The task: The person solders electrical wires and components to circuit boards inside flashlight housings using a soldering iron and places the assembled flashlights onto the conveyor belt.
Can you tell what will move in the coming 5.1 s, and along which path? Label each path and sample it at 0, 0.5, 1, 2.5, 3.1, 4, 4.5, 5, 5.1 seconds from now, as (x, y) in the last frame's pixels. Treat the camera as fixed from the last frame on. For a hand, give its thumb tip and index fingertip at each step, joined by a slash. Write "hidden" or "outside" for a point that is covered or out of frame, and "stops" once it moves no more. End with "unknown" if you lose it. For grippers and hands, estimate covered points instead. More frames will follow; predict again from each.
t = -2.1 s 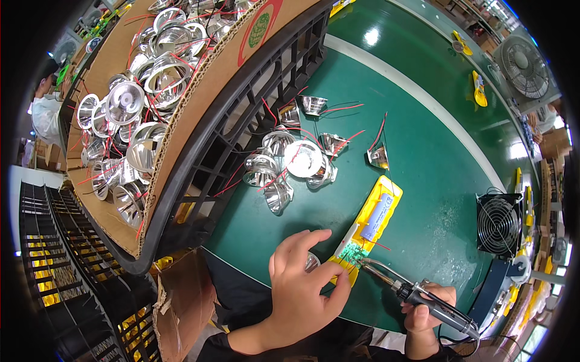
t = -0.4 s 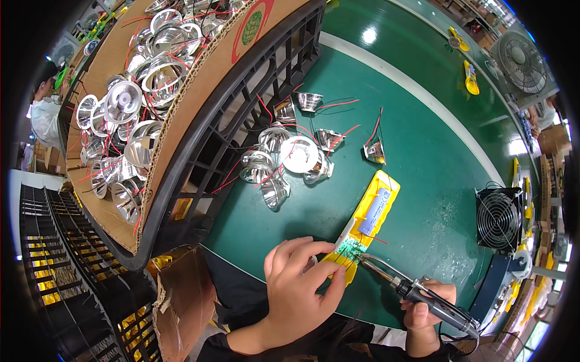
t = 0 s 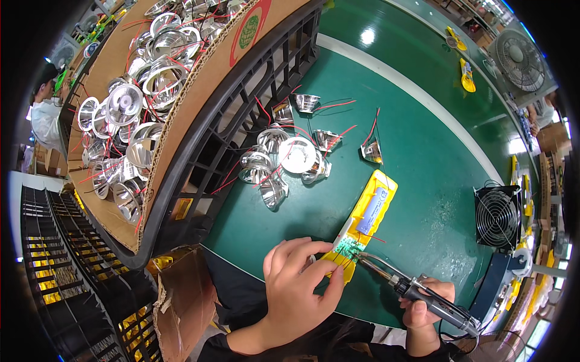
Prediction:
soldering iron: (417, 291) (415, 291) (414, 292) (426, 296) (440, 303) (442, 302) (443, 302) (441, 319) (445, 322)
yellow flashlight housing: (362, 222) (362, 221) (361, 222) (365, 232) (414, 83) (374, 19) stops
yellow flashlight housing: (467, 75) (467, 75) (467, 75) (467, 75) (467, 75) (473, 83) (390, 262) (381, 258) (381, 258)
silver reflector cup with wires: (311, 260) (311, 258) (312, 259) hidden hidden (363, 30) stops
silver reflector cup with wires: (372, 151) (372, 151) (372, 151) (372, 151) (372, 151) (372, 151) (372, 151) (351, 223) (347, 236)
left hand: (334, 270)/(332, 270) (334, 270)/(333, 270) (334, 270)/(332, 271) (331, 275)/(329, 268) (403, 117)/(393, 98) (432, 82)/(427, 83) (340, 273)/(327, 268) (385, 103)/(377, 98) (388, 99)/(382, 99)
right hand: (414, 302)/(407, 296) (410, 302)/(411, 290) (409, 303)/(406, 294) (428, 309)/(416, 299) (438, 308)/(437, 299) (440, 293)/(436, 286) (446, 300)/(444, 295) (445, 315)/(444, 311) (448, 317)/(448, 313)

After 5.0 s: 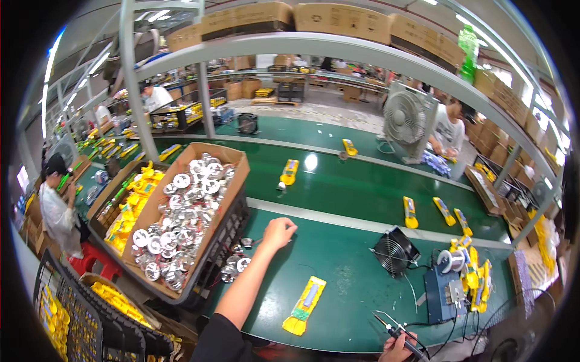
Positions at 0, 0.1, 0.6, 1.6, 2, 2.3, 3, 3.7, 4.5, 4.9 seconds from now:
soldering iron: (401, 338) (406, 337) (366, 318) (352, 327) stops
silver reflector cup with wires: (283, 287) (283, 295) (283, 335) (291, 336) stops
left hand: (294, 228)/(291, 226) (292, 226)/(290, 227) (293, 326)/(291, 328) (299, 324)/(298, 325) stops
right hand: (401, 333)/(401, 332) (403, 333)/(404, 331) (362, 324)/(368, 315) (343, 332)/(349, 328) (344, 333)/(349, 329) (347, 334)/(355, 323) (343, 336)/(353, 322) stops

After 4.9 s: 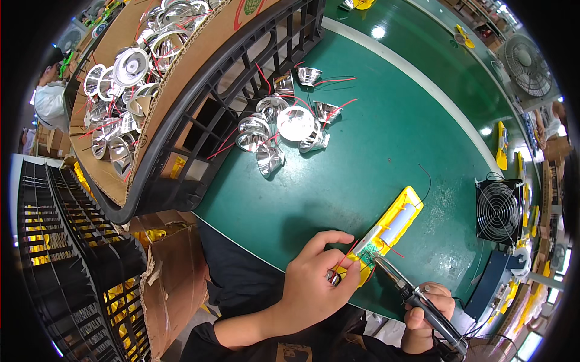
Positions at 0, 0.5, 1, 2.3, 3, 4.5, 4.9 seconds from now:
left hand: (354, 263)/(349, 265) (353, 262)/(349, 264) (337, 268)/(340, 262) (349, 275)/(347, 273) stops
right hand: (404, 315)/(425, 294) (411, 320)/(426, 297) (415, 316)/(431, 296) (413, 313)/(428, 296) (413, 313)/(426, 297) (414, 314)/(429, 296) (419, 312)/(433, 294)

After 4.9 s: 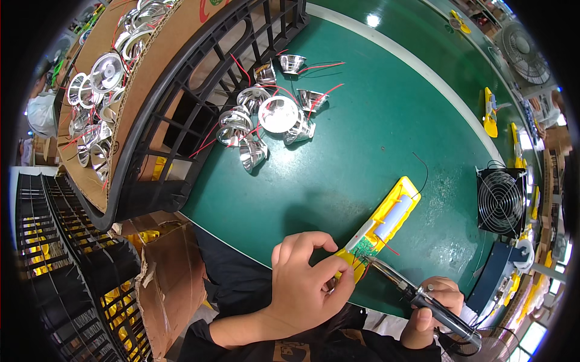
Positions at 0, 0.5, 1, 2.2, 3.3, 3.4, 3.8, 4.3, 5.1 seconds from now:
soldering iron: (422, 300) (423, 300) (423, 300) (425, 300) (419, 287) (416, 281) (423, 287) (429, 294) (448, 297)
yellow flashlight housing: (382, 226) (383, 226) hidden (381, 227) (388, 29) (385, 24) (386, 3) stops
yellow flashlight housing: (490, 112) (490, 112) (490, 112) (490, 112) (490, 112) (490, 112) (490, 112) (466, 110) (361, 219)
silver reflector cup with wires: (330, 286) (330, 286) hidden (328, 284) hidden hidden (369, 12) stops
right hand: (417, 311)/(433, 291) (415, 313)/(430, 293) (416, 316)/(434, 293) (421, 321)/(435, 295) (430, 309)/(428, 300) (431, 307)/(428, 298) (435, 294)/(431, 288) (432, 291)/(433, 288) (455, 304)/(454, 289)

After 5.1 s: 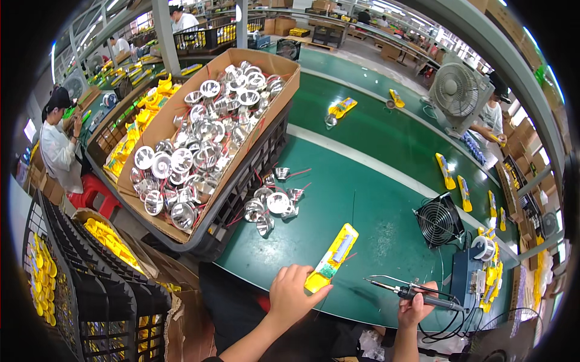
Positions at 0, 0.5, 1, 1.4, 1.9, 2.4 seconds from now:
soldering iron: (414, 293) (409, 287) (404, 271) (406, 274) (407, 278) (382, 283)
silver reflector cup with wires: (265, 224) (265, 224) (264, 224) (270, 275) (285, 285) (301, 293)
left hand: (326, 286)/(311, 272) (305, 278)/(294, 264) (273, 227)/(262, 225) (281, 275)/(272, 263) (293, 273)/(289, 272) (311, 279)/(309, 280)
right hand: (421, 294)/(419, 288) (414, 288)/(415, 282) (407, 274)/(408, 265) (411, 275)/(412, 267) (412, 282)/(411, 272) (382, 285)/(385, 277)

